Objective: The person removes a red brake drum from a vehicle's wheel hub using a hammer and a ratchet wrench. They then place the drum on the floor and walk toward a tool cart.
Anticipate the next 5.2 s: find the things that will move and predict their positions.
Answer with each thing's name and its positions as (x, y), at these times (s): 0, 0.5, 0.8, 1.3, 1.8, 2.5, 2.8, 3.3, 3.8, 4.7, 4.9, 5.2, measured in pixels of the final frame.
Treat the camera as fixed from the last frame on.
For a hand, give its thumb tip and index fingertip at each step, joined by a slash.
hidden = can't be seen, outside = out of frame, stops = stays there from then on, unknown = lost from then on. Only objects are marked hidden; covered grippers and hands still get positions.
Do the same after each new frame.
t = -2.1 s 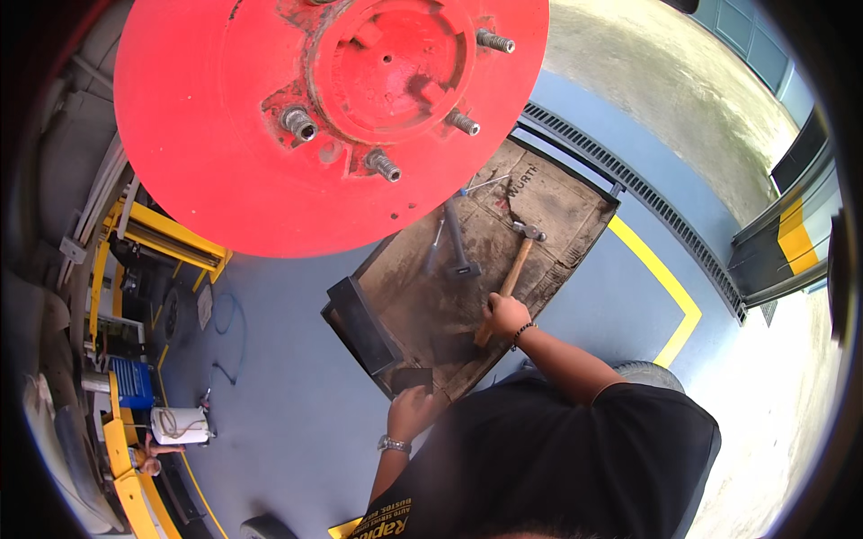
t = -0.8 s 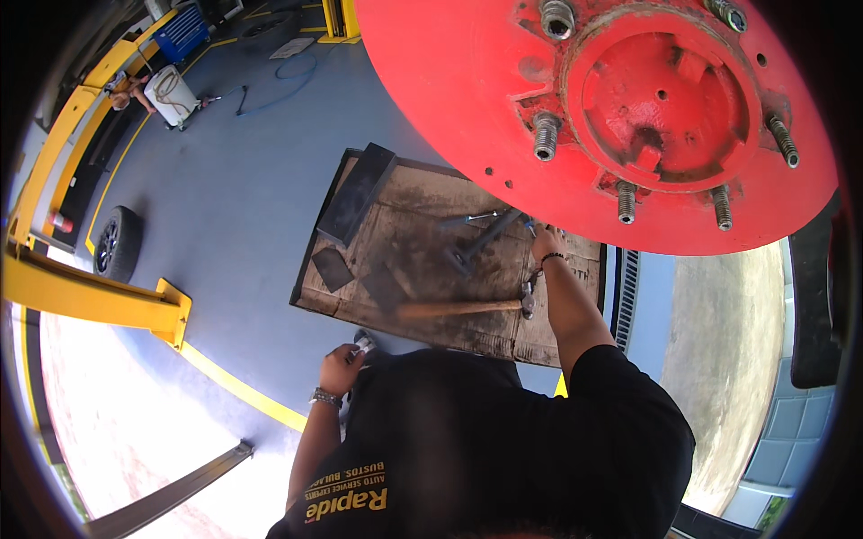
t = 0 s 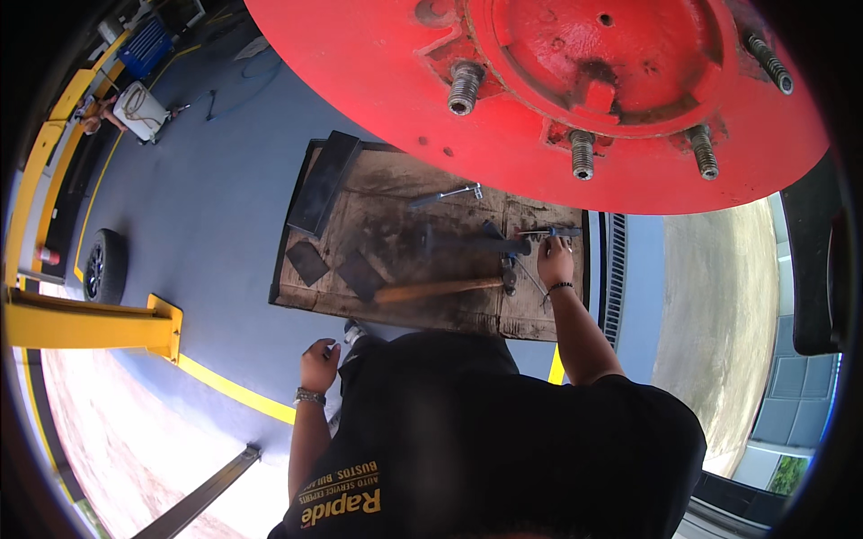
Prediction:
dark hex-head bolt: hidden hidden hidden (592, 293) hidden hidden hidden hidden (756, 46) (770, 73) hidden hidden
left hand: (339, 346)/(334, 342) (350, 335)/(344, 330) (364, 307)/(358, 301) (390, 273)/(389, 261) (351, 280)/(352, 271) (355, 274)/(357, 265) (358, 281)/(361, 272) (359, 283)/(361, 275) (368, 276)/(371, 268) unknown
right hand: (541, 242)/(543, 240) (530, 195)/(532, 183) (516, 229)/(521, 218) (578, 300)/(604, 290) unknown

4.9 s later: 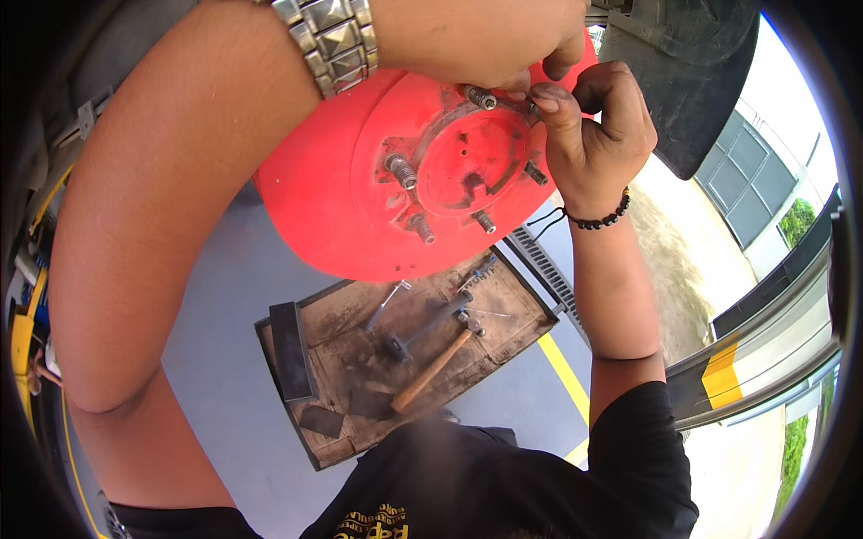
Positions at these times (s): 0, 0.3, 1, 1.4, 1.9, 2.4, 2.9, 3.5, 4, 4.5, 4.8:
dark hex-head bolt: (531, 102) (555, 114) (550, 111) (543, 114) (550, 106) (558, 112) (557, 110) (539, 110) (556, 111) (545, 117) (554, 115)
left hand: (502, 72)/(525, 56) (517, 86)/(530, 90) (519, 76)/(536, 85) (513, 76)/(536, 87) (529, 75)/(541, 87) (512, 84)/(522, 79) (508, 77)/(516, 73) (515, 79)/(517, 74) (528, 90)/(541, 76) (524, 85)/(524, 70) (524, 76)/(526, 67)
right hand: (511, 90)/(573, 93) (538, 120)/(591, 100) (548, 127)/(574, 113) (532, 129)/(563, 121) (534, 122)/(574, 131) (552, 126)/(577, 106) (564, 117)/(576, 101) (541, 125)/(570, 131) (548, 119)/(580, 136) (530, 131)/(568, 135) (567, 137)/(578, 99)

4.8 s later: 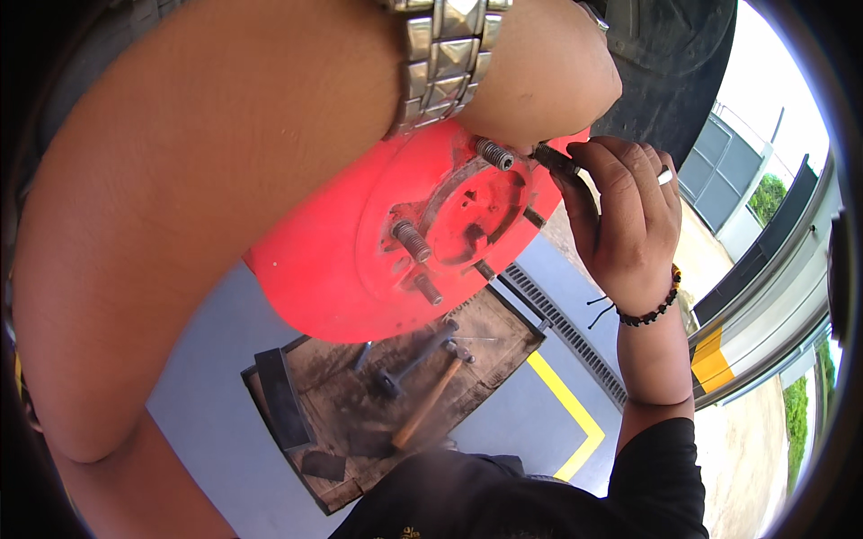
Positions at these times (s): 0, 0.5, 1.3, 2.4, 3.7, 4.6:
left hand: (526, 122)/(526, 109) (510, 114)/(516, 110) (503, 128)/(517, 109) (511, 120)/(513, 102) (555, 132)/(555, 101) (530, 110)/(549, 111)
right hand: (562, 178)/(578, 141) (555, 167)/(580, 145) (553, 171)/(578, 164) (539, 178)/(565, 150) (590, 238)/(589, 224) (363, 347)/(362, 341)

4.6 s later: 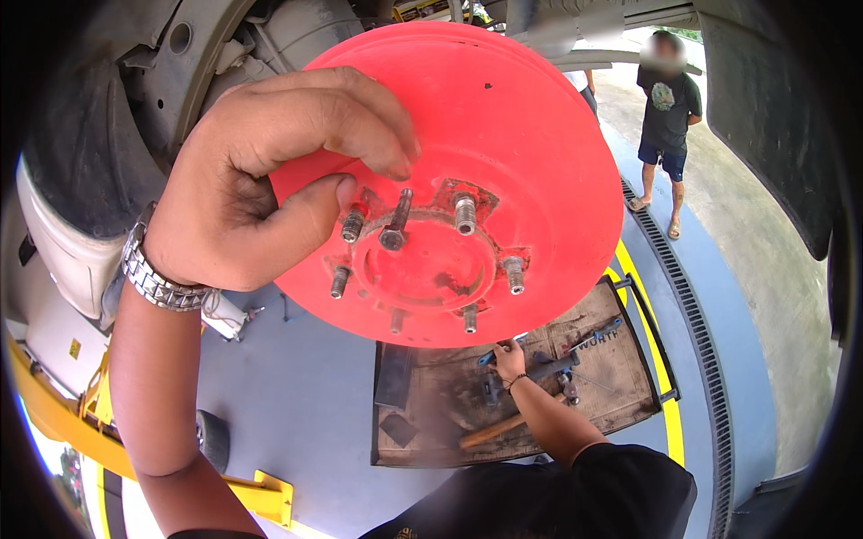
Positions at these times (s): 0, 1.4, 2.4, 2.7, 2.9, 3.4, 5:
dark hex-head bolt: (399, 220) (413, 218) (413, 225) (418, 223) (380, 230) hidden hidden
chrome ratchet wrench with blue grip: (503, 349) (334, 273) (442, 262) (405, 274) (343, 300) (290, 315) hidden
left hand: (344, 185)/(393, 167) (396, 206)/(443, 119) (416, 223)/(435, 194) (409, 207)/(441, 185) (360, 207)/(409, 192) (440, 198)/(475, 155) (504, 215)/(582, 131)
right hand: (494, 347)/(498, 342) (460, 243)/(511, 211) (481, 298)/(498, 234) (469, 281)/(542, 243) (448, 281)/(504, 243) (511, 259)/(551, 260) (570, 205)/(616, 134)

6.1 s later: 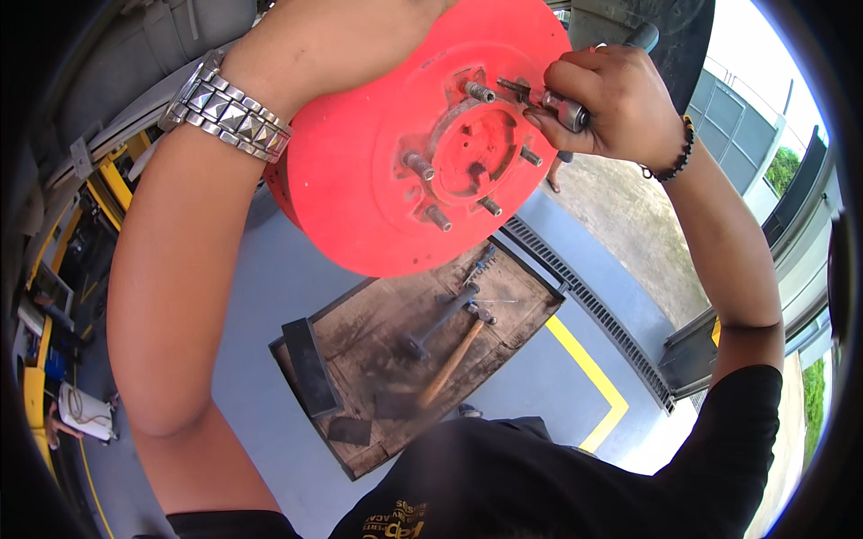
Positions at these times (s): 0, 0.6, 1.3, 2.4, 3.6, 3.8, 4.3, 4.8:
dark hex-head bolt: (512, 88) (516, 89) (505, 86) (509, 92) (496, 92) (498, 90) (484, 89) (507, 93)
chrome ratchet wrench with blue grip: (597, 88) (602, 95) (569, 114) (587, 107) (574, 139) (547, 159) (580, 110) (607, 103)
right hand: (535, 123)/(556, 92) (546, 131)/(555, 98) (514, 105)/(522, 110) (557, 146)/(565, 103) (566, 159)/(579, 156) (535, 208)/(516, 218) (595, 123)/(616, 109) (627, 96)/(652, 46)

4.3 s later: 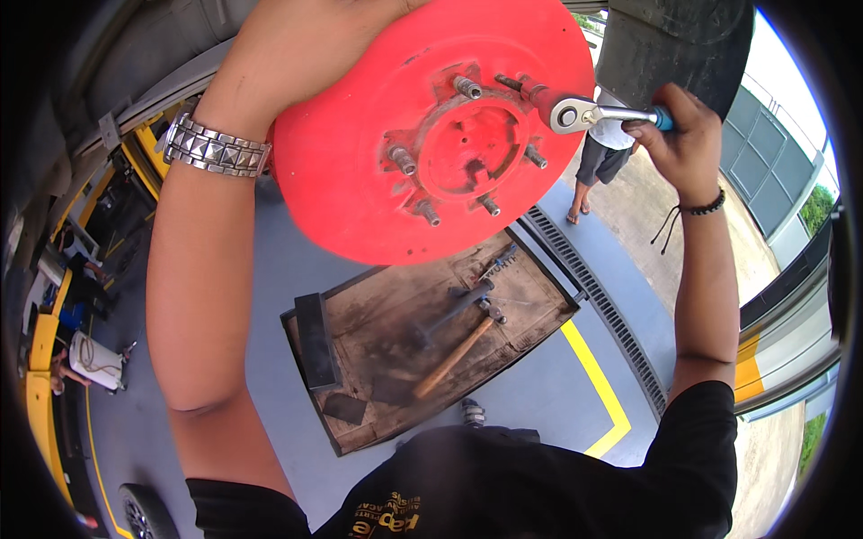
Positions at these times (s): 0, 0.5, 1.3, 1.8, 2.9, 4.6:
dark hex-head bolt: (510, 84) (531, 89) (531, 84) (539, 80) (546, 85) hidden
chrome ratchet wrench with blue grip: (610, 115) (638, 109) (632, 107) (644, 98) (654, 125) hidden
right hand: (624, 129)/(650, 117) (659, 103)/(690, 51) (641, 109)/(672, 70) (668, 94)/(684, 52) (655, 126)/(679, 100) unknown

